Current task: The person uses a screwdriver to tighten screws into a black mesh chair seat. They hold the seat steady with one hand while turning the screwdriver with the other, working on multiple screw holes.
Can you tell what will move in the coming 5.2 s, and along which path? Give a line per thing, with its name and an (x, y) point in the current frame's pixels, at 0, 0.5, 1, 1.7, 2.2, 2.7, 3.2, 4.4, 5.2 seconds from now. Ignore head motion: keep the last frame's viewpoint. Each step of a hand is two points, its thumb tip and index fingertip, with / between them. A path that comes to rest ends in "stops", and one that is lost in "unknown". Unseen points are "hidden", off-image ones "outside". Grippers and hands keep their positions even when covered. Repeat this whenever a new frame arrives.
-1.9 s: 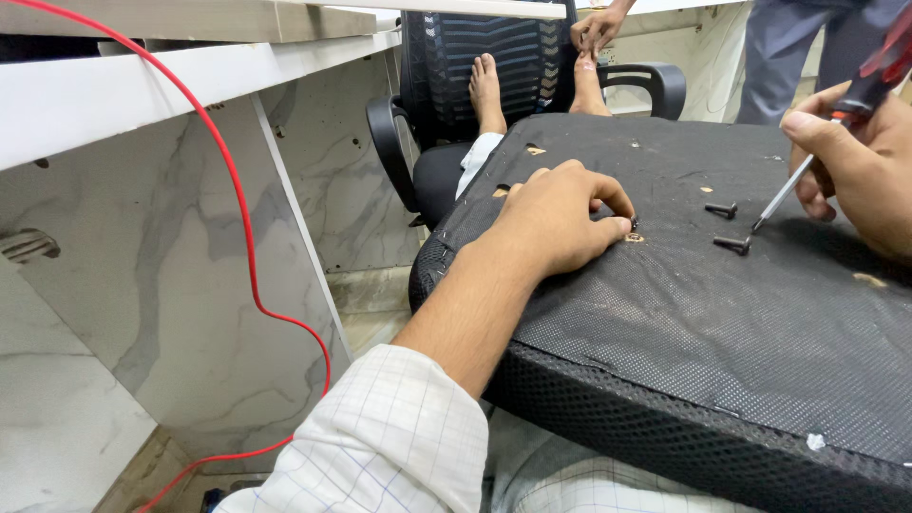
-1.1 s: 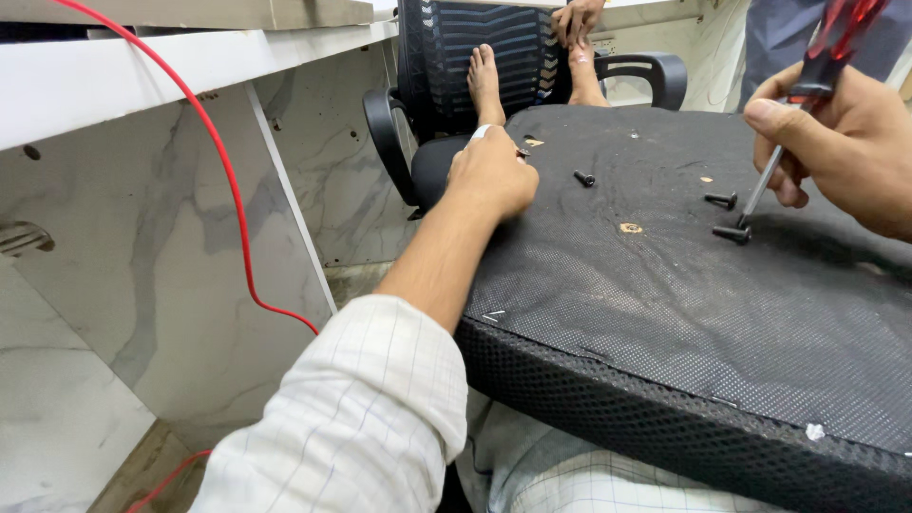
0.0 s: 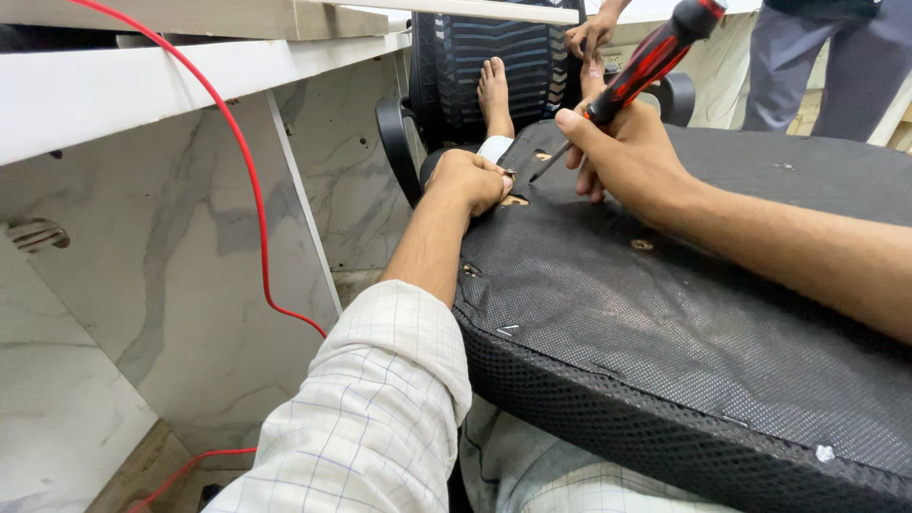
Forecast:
red and black screwdriver: (613, 100) (608, 89) (604, 91) (605, 90) (604, 89) (610, 83) (601, 74) (561, 69) (590, 68)
black screw: (506, 174) (517, 173) (518, 175) (525, 176) (527, 176) (527, 179) (527, 176) (533, 176) (501, 156)
left hand: (510, 186)/(503, 181) (519, 187)/(518, 182) (520, 188)/(516, 180) (525, 190)/(522, 183) (523, 191)/(521, 186) (524, 192)/(521, 186) (529, 191)/(519, 189) (536, 193)/(526, 183) (495, 164)/(489, 159)
right hand: (566, 116)/(573, 138) (569, 90)/(574, 120) (567, 90)/(572, 125) (574, 81)/(579, 110) (573, 80)/(579, 108) (577, 77)/(582, 110) (567, 71)/(573, 90) (536, 116)/(545, 127) (555, 101)/(554, 112)

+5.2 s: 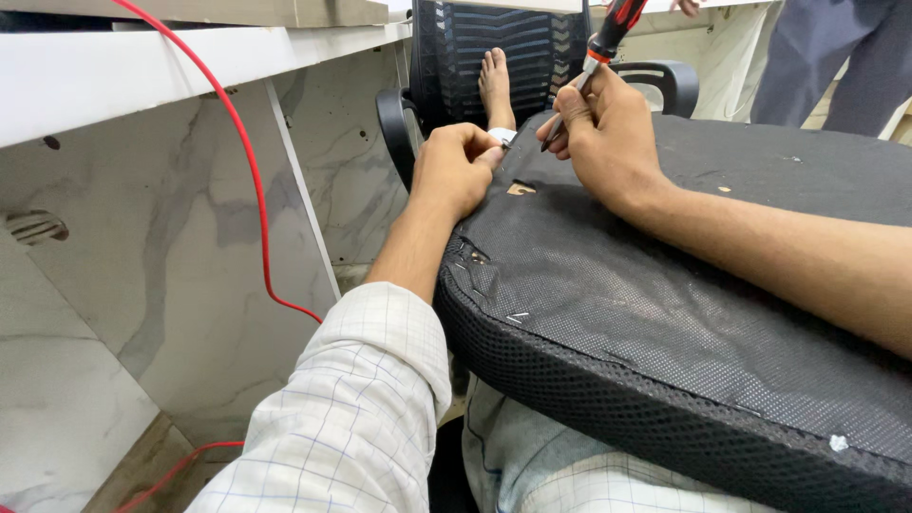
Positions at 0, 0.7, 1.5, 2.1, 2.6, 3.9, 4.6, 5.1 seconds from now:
red and black screwdriver: (598, 54) (586, 67) (576, 68) (565, 69) (556, 68) (562, 68) stops
black screw: (506, 145) (533, 169) (536, 178) (540, 180) hidden hidden hidden hidden
left hand: (499, 153)/(493, 148) (531, 176)/(521, 178) (528, 191)/(519, 182) (528, 186)/(524, 186) (537, 182)/(520, 176) stops
right hand: (562, 88)/(560, 100) (553, 109)/(550, 122) (550, 106)/(546, 126) (540, 118)/(553, 131) (539, 120)/(535, 125) (535, 121)/(548, 100) (541, 120)/(539, 91) (538, 120)/(542, 129)

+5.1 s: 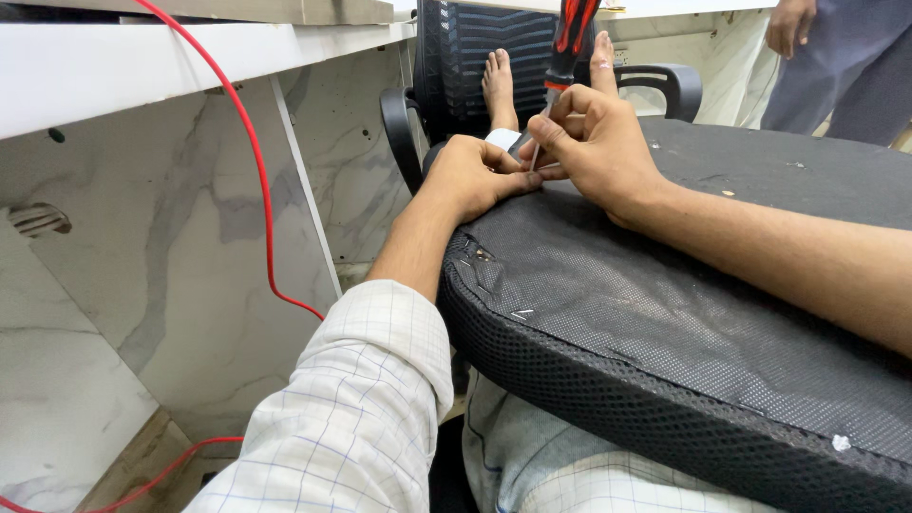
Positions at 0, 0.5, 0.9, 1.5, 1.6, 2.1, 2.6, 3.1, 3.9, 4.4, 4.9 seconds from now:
right hand: (536, 120)/(540, 130) (533, 126)/(549, 128) (538, 122)/(533, 122) (535, 123)/(534, 124) (534, 124)/(540, 127) (533, 127)/(543, 88) (537, 122)/(534, 109) (537, 123)/(529, 124) (540, 126)/(540, 113) (534, 125)/(538, 94) (530, 125)/(527, 118)

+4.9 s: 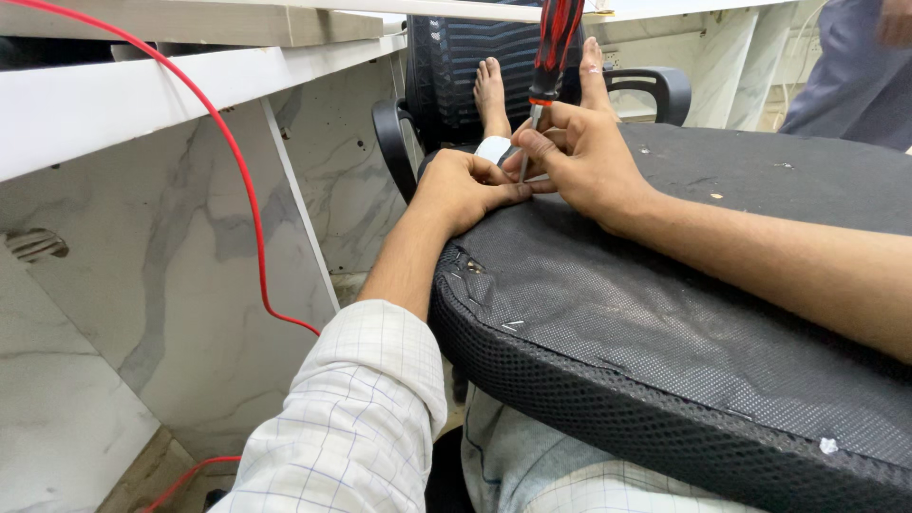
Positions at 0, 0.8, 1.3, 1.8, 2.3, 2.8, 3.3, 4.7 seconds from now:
red and black screwdriver: (544, 87) (537, 90) (532, 90) (543, 90) (545, 90) (533, 90) (565, 97) (558, 99)
left hand: (523, 198)/(510, 192) (524, 198)/(508, 196) (523, 199)/(507, 196) (526, 195)/(511, 191) (525, 195)/(511, 187) (535, 187)/(520, 179) (553, 163)/(549, 171) (549, 154)/(552, 161)
right hand: (521, 136)/(518, 129) (524, 139)/(518, 146) (523, 138)/(518, 145) (525, 134)/(518, 140) (534, 113)/(528, 114) (518, 51)/(517, 52) outside/(582, 14) outside/(563, 24)

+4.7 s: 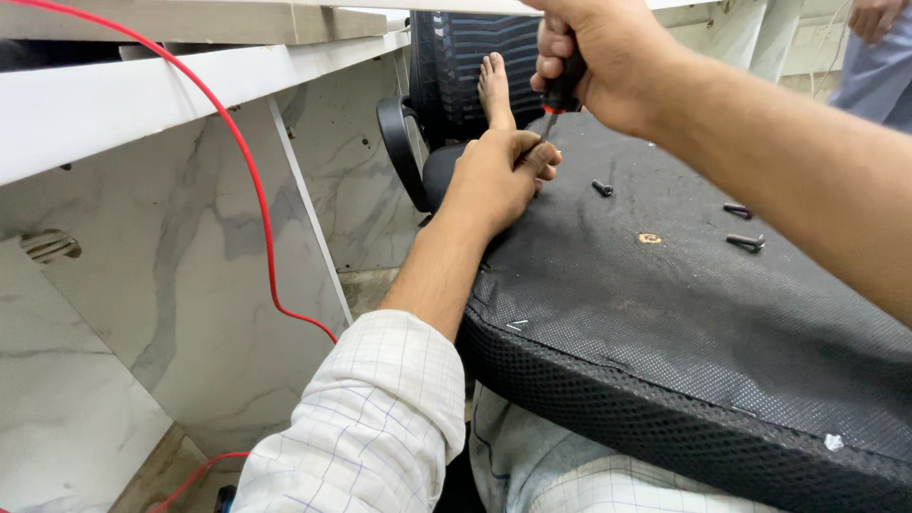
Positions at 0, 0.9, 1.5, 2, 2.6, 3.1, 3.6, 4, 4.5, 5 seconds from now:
red and black screwdriver: (557, 97) (558, 96) (546, 91) (559, 84) (518, 94) (505, 90) (508, 86) (516, 88) stops
left hand: (549, 152)/(552, 160) (543, 165)/(542, 172) (542, 150)/(544, 164) (547, 158)/(539, 151) (505, 165)/(503, 172) (499, 165)/(497, 173) (507, 169)/(499, 165) (517, 163)/(518, 165) stops
right hand: outside/(561, 21) outside/(547, 23) (526, 20)/(529, 19) (563, 57)/(552, 31) (534, 63)/(515, 60) (508, 56)/(498, 61) (521, 43)/(501, 38) (520, 46)/(509, 41) (513, 58)/(496, 43) (525, 60)/(505, 52)

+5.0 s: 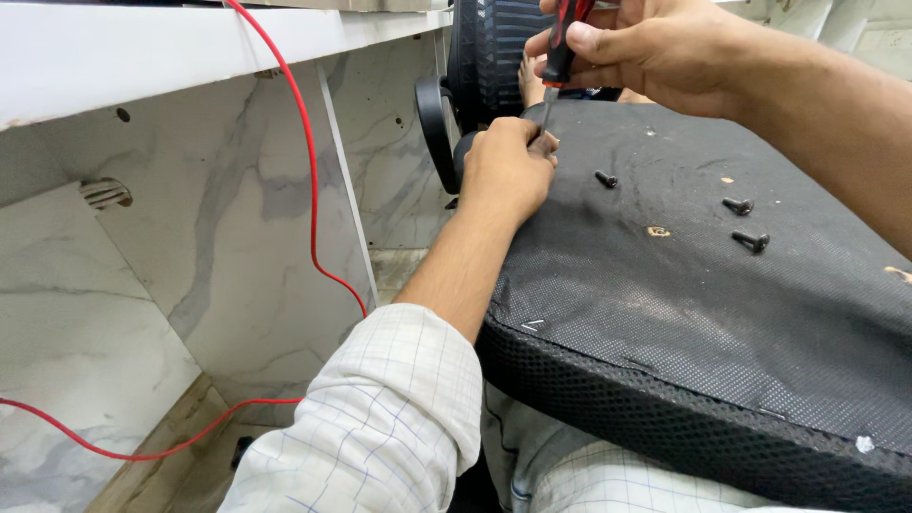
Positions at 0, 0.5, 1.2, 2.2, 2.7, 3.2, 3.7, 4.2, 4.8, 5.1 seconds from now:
right hand: (573, 32)/(553, 23) (577, 41)/(557, 26) (575, 26)/(558, 15) (579, 26)/(557, 13) (576, 26)/(557, 15) (580, 8)/(550, 5) (576, 5)/(548, 8) (583, 10)/(559, 18) (579, 8)/(563, 13) (568, 14)/(568, 20)

